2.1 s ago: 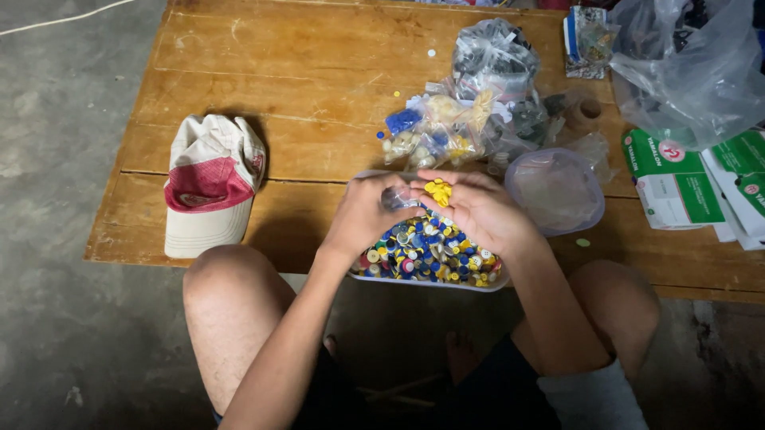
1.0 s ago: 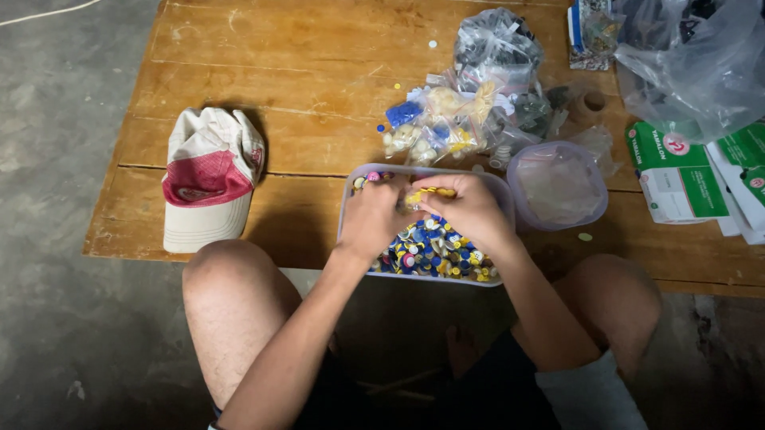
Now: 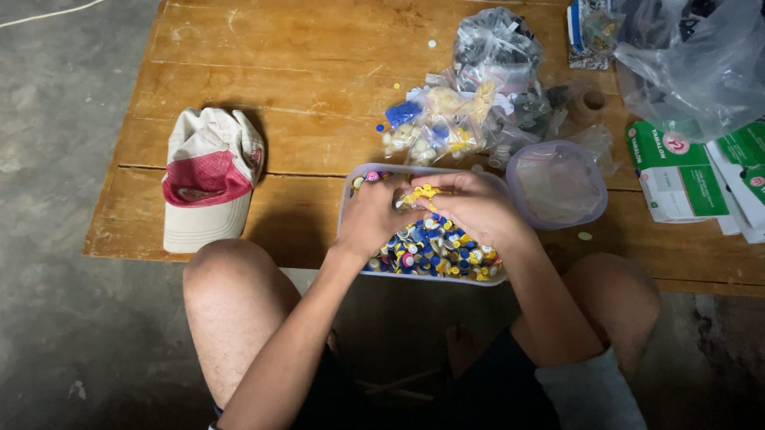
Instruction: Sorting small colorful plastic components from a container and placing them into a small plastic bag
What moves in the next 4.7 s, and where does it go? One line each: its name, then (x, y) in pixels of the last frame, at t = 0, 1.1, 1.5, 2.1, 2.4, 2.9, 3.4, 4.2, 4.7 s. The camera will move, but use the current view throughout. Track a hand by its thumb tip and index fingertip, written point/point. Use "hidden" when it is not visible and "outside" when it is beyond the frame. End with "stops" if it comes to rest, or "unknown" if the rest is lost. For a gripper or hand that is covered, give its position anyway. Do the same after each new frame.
left hand: (427, 215)/(411, 195) (428, 214)/(411, 198) (426, 215)/(410, 197) (427, 219)/(411, 197) (424, 226)/(395, 166) (428, 226)/(398, 158) (435, 225)/(407, 157) (431, 226)/(410, 161) (433, 224)/(411, 164)
right hand: (432, 208)/(415, 184) (432, 188)/(417, 176) (428, 187)/(418, 178) (427, 191)/(415, 182) (420, 196)/(415, 186) (431, 188)/(416, 179) (440, 195)/(413, 173) (439, 204)/(423, 179) (437, 202)/(419, 183)

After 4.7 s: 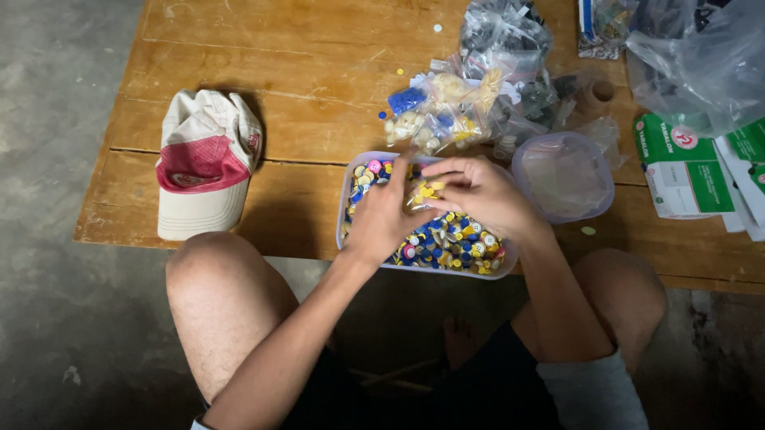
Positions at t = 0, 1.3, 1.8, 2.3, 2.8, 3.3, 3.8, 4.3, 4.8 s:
small clear plastic bag: (417, 196) (395, 174) (374, 180) (378, 171) (390, 177) (383, 174) (379, 162) (387, 167) (396, 170)
handful of yellow buttons: (426, 192) hidden (379, 203) (379, 193) (387, 195) (387, 197) hidden hidden hidden
left hand: (437, 215)/(417, 153) (413, 159)/(412, 154) (351, 133)/(382, 155) (357, 135)/(383, 141) (381, 146)/(388, 144) (400, 151)/(384, 145) (395, 150)/(397, 152) (413, 164)/(400, 160) (426, 181)/(417, 165)
right hand: (442, 193)/(424, 173) (444, 164)/(437, 158) (429, 196)/(408, 185) (419, 191)/(409, 178) (426, 207)/(417, 208) (419, 203)/(412, 198) (406, 237)/(410, 224) (414, 212)/(408, 203) (421, 177)/(415, 164)

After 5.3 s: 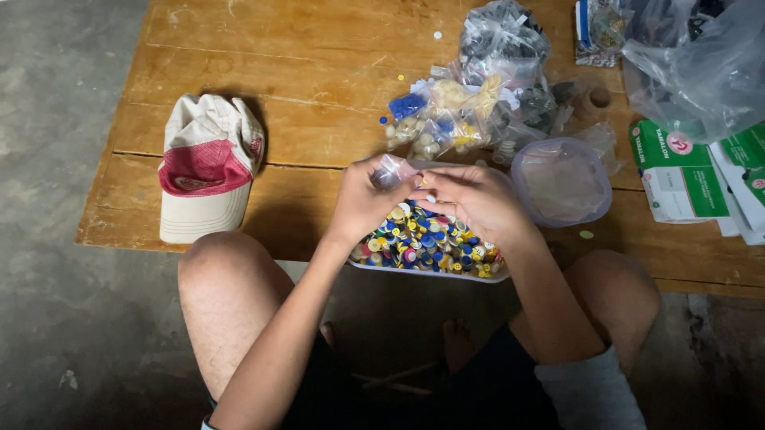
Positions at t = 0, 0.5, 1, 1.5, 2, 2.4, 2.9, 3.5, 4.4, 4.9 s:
small clear plastic bag: (392, 174) (388, 170) (387, 172) (382, 172) (381, 176) (381, 179) (384, 180) (369, 185) stops
blue button: hidden hidden hidden hidden hidden hidden (466, 178) (464, 188) (462, 202) hidden
left hand: (420, 186)/(417, 176) (415, 177)/(412, 172) (419, 176)/(410, 173) (404, 174)/(396, 169) (399, 173)/(394, 179) (402, 177)/(394, 142) (399, 174)/(402, 148) (411, 218)/(410, 216) (431, 219)/(430, 213) (458, 206)/(458, 209)
right hand: (422, 180)/(414, 174) (424, 183)/(417, 171) (419, 193)/(416, 178) (423, 199)/(415, 192) (401, 204)/(399, 200) (407, 198)/(406, 188) (467, 166)/(464, 157) (426, 229)/(423, 224) (491, 160)/(443, 154) (488, 158)/(443, 155)

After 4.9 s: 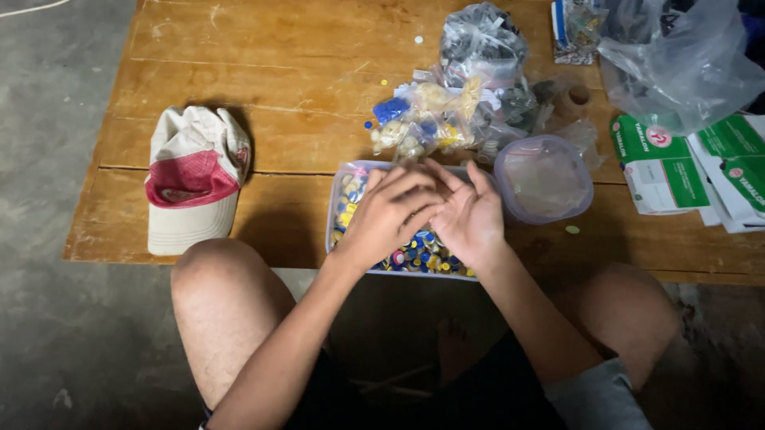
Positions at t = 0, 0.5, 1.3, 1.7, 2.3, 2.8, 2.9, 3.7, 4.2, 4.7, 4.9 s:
small clear plastic bag: (350, 198) (350, 198) (357, 187) (373, 177) (373, 204) (389, 199) (390, 205) (389, 197) (406, 211) stops
handful of yellow buttons: (347, 215) hidden hidden (378, 197) (383, 212) (388, 225) (389, 228) hidden hidden hidden hidden
few yellow buttons: hidden hidden (430, 197) (444, 202) (441, 201) (438, 207) (445, 201) (452, 195) (433, 196) (438, 205) (435, 211)
left hand: (440, 206)/(441, 209) (400, 206)/(398, 208) (365, 199)/(361, 193) (361, 172)/(362, 167) (363, 151)/(377, 182) (371, 154)/(380, 171) (391, 161)/(401, 167) (388, 184)/(417, 150) (423, 202)/(429, 199) (426, 196)/(435, 195) (427, 197)/(440, 198)
right hand: (470, 158)/(425, 156) (413, 235)/(413, 227) (431, 196)/(437, 209) (451, 179)/(424, 183) (439, 176)/(407, 179) (397, 209)/(396, 204) (401, 200)/(398, 192) (449, 169)/(430, 165) (473, 155)/(403, 155) (471, 169)/(420, 167) (456, 179)/(420, 180)

